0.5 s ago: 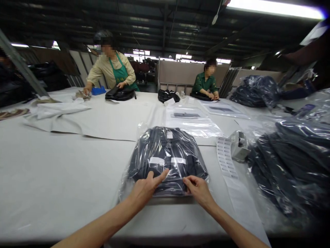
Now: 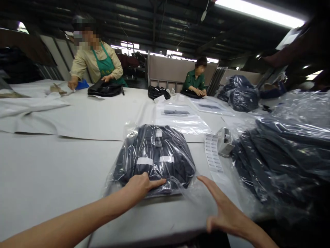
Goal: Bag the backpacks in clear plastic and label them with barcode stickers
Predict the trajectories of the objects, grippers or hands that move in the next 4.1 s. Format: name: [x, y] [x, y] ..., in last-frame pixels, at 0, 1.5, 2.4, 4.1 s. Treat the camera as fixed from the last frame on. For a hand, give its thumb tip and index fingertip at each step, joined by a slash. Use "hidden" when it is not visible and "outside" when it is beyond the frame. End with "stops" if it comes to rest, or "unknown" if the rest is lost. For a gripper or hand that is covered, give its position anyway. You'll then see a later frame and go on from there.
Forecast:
left hand: [144, 183]/[164, 179] [104, 205]/[107, 206] [163, 197]/[167, 184] [160, 198]/[173, 185]
right hand: [199, 213]/[193, 179] [150, 179]/[151, 184] [160, 165]/[157, 166] [231, 152]/[230, 154]

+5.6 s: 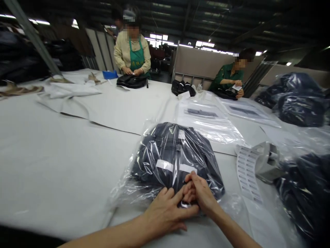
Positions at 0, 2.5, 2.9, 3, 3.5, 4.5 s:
black backpack in clear plastic bag: [176, 164] hidden [178, 168] [179, 169] [184, 168] [177, 167]

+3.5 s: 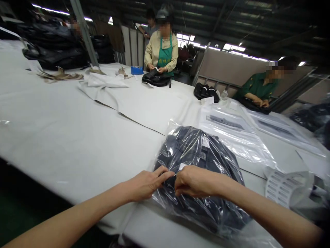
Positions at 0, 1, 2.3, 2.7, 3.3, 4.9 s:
black backpack in clear plastic bag: [200, 176] [191, 173] [160, 174] [159, 157] stops
barcode sticker sheet: [279, 192] [279, 192] [279, 192] [291, 214] [299, 212] [312, 213]
left hand: [157, 185]/[174, 175] [159, 151]/[156, 150] [187, 199]/[181, 173] [262, 189]/[244, 176] [300, 229]/[287, 203] [304, 246]/[287, 206]
right hand: [178, 194]/[178, 197] [234, 177]/[239, 174] [239, 219]/[235, 200] [319, 239]/[308, 232] [317, 236]/[310, 231] [302, 193]/[289, 187]

